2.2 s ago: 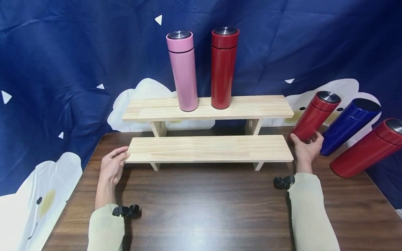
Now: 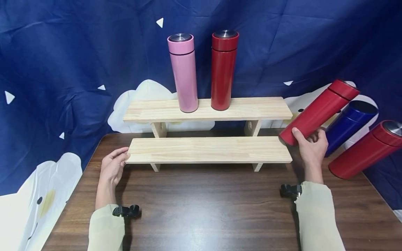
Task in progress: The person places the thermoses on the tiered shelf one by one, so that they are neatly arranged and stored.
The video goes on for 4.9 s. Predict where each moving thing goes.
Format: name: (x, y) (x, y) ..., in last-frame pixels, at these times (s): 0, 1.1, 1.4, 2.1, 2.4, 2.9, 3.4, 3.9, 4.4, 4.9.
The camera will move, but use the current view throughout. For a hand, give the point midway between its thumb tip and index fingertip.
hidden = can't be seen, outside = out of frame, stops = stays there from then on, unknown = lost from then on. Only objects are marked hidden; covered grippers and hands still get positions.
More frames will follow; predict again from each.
red thermos with silver top: (320, 113) (332, 104) (332, 100) (321, 80) (309, 77) (294, 73) (278, 73) (268, 71) (261, 70) (261, 70)
right hand: (305, 128) (311, 121) (310, 117) (298, 104) (290, 100) (280, 96) (270, 93) (264, 90) (259, 88) (259, 87)

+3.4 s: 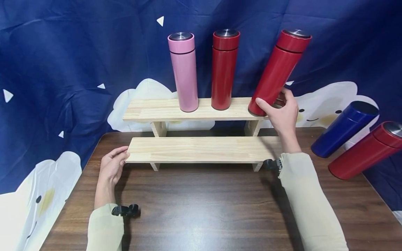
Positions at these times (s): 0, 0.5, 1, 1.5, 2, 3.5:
red thermos with silver top: (279, 73) (269, 71) (262, 70) stops
right hand: (271, 93) (265, 90) (259, 88) (259, 87) (263, 88) (324, 92)

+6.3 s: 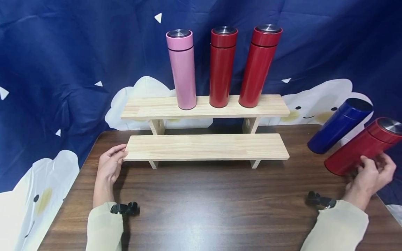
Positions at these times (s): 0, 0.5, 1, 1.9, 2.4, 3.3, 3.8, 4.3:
red thermos with silver top: (363, 147) (363, 147) (363, 146) (366, 149) (362, 142) (355, 128) (349, 120) (330, 109)

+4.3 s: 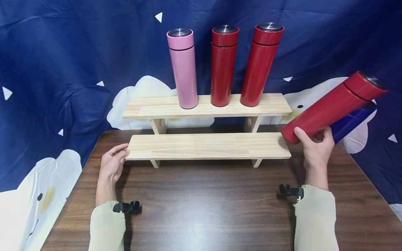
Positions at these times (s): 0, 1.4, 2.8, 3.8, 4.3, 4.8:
red thermos with silver top: (332, 108) (269, 108) (209, 111) (204, 115) stops
right hand: (308, 125) (259, 125) (212, 126) (209, 129) (210, 130) (219, 131)

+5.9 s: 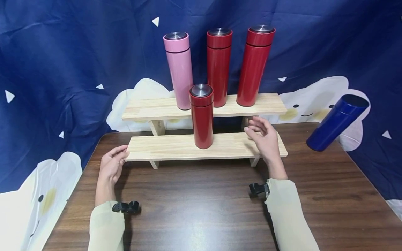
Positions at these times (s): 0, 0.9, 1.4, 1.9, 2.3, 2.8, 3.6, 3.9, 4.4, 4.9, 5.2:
blue thermos: (337, 123) (337, 123) (337, 123) (337, 123) (337, 122) (337, 122) (337, 122) (337, 122) (337, 123) (342, 119) (341, 114)
right hand: (254, 123) (288, 127) (317, 133) (329, 139) (332, 139) (329, 140) (326, 137) (327, 136) (327, 135) (330, 132) (327, 129)

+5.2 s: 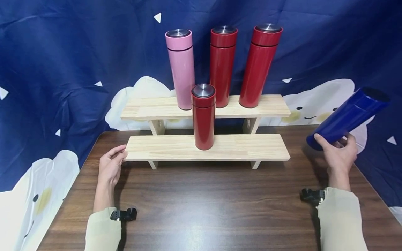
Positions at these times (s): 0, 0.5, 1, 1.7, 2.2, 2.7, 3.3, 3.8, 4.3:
blue thermos: (348, 119) (344, 111) (327, 109) (299, 107) (281, 109) (262, 113) (247, 114) (242, 114) hidden
right hand: (331, 133) (324, 127) (309, 127) (284, 126) (270, 127) (256, 129) (246, 129) (241, 129) unknown

